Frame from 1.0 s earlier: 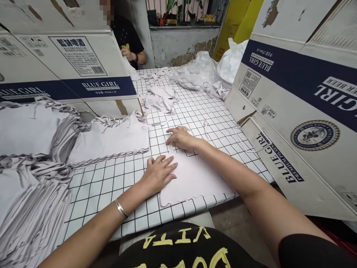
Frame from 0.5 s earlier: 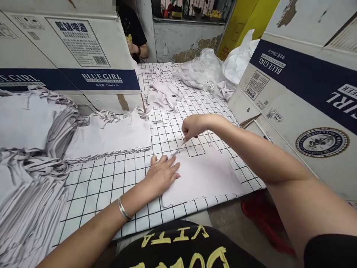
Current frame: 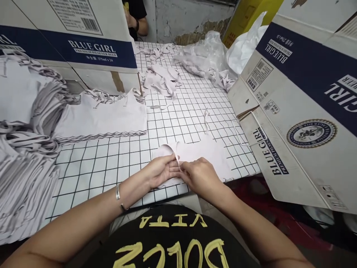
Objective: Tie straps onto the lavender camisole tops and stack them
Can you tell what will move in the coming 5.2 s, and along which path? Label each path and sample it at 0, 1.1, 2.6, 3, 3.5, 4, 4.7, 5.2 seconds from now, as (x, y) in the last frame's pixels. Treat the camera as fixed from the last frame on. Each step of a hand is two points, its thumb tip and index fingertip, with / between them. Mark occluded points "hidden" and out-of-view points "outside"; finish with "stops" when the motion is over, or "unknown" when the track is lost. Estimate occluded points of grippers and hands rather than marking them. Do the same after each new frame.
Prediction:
lavender camisole top: (192, 156) (190, 161) (188, 161) (187, 162) (186, 163) (186, 163) (188, 164) (181, 163)
left hand: (178, 156)/(183, 161) (173, 138)/(174, 139) (173, 154)/(170, 150) (176, 151)/(173, 152) (174, 151)/(173, 155) (174, 152)/(173, 155) (179, 189)/(184, 170) (179, 186)/(180, 164)
right hand: (179, 171)/(185, 174) (188, 178)/(188, 183) (180, 141)/(183, 134) (175, 145)/(179, 138) (173, 148)/(179, 142) (175, 149)/(179, 144) (163, 119)/(163, 119) (197, 143)/(197, 143)

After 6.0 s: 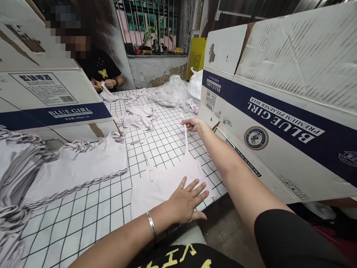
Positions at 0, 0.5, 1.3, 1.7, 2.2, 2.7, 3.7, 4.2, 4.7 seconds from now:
lavender camisole top: (167, 190) (162, 191) (173, 195) (176, 192) (175, 194) (172, 197) (171, 197) (171, 198) (174, 193)
left hand: (208, 218)/(211, 193) (187, 161)/(199, 169) (194, 153)/(197, 164) (185, 177)/(181, 176) (182, 179)/(181, 181) (180, 177)/(178, 182) (180, 178)/(178, 182) (179, 178)/(178, 181) (180, 180)/(180, 178)
right hand: (182, 123)/(183, 122) (196, 186)/(194, 182) (200, 192)/(202, 196) (201, 162)/(198, 166) (187, 170)/(189, 169) (179, 174)/(183, 167) (180, 174)/(186, 167) (179, 176)/(186, 169) (182, 175)/(186, 169)

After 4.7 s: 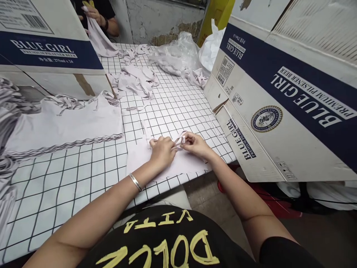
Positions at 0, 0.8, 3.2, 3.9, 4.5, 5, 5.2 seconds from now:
lavender camisole top: (170, 162) (167, 157) (75, 126) stops
left hand: (177, 151)/(177, 150) (145, 167)/(138, 162) (166, 125)/(170, 127) (176, 142)/(171, 144) (174, 137)/(175, 139) (172, 102)/(175, 101) (171, 101)/(173, 97)
right hand: (181, 147)/(185, 142) (188, 133)/(194, 131) unknown

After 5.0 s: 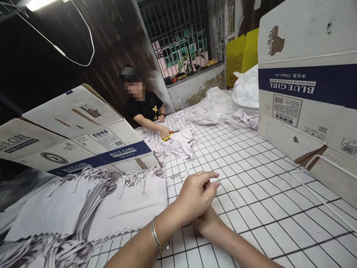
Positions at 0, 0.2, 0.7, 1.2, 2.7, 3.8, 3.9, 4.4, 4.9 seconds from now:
loose bunch of lavender camisoles: (178, 144) (178, 144) (188, 145) (229, 158) (213, 178) stops
left hand: (217, 181)/(220, 175) (215, 170)/(216, 163) (198, 145)/(191, 138) (239, 159)/(236, 152) outside/(223, 231) outside outside (143, 241)/(149, 238) outside/(178, 266)

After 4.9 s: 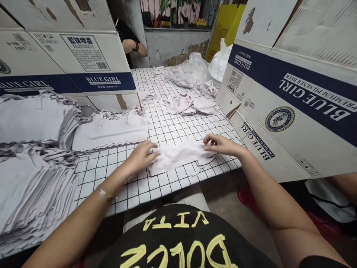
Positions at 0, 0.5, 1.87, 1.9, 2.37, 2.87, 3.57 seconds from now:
lavender camisole top: (180, 155) (179, 153) (184, 109) (183, 113) (186, 123) (189, 126) (174, 164)
left hand: (160, 155)/(160, 151) (170, 144)/(166, 143) (152, 106)/(140, 99) (151, 110)/(142, 102) (146, 133)/(145, 120) (148, 132)/(150, 118) (157, 173)/(158, 164)
right hand: (204, 151)/(204, 147) (192, 147)/(197, 140) (227, 117)/(233, 116) (226, 119)/(232, 119) (225, 130)/(227, 134) (238, 131)/(237, 134) (172, 164)/(178, 160)

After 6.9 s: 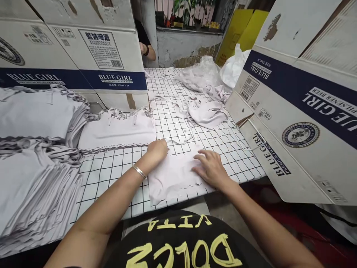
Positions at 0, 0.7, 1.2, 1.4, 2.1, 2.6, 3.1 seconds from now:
lavender camisole top: (177, 176) (181, 176) (186, 172) (186, 178) (186, 178) (186, 175) (185, 174)
left hand: (167, 148)/(164, 148) (168, 142)/(166, 137) (160, 110)/(153, 102) (178, 130)/(184, 113) (185, 147)/(188, 120) (167, 163)/(160, 145) (159, 170)/(157, 158)
right hand: (195, 165)/(195, 157) (196, 169)/(194, 156) (191, 193)/(183, 175) (195, 163)/(187, 160) (179, 157)/(179, 153) (182, 144)/(180, 152) (180, 147)/(180, 145)

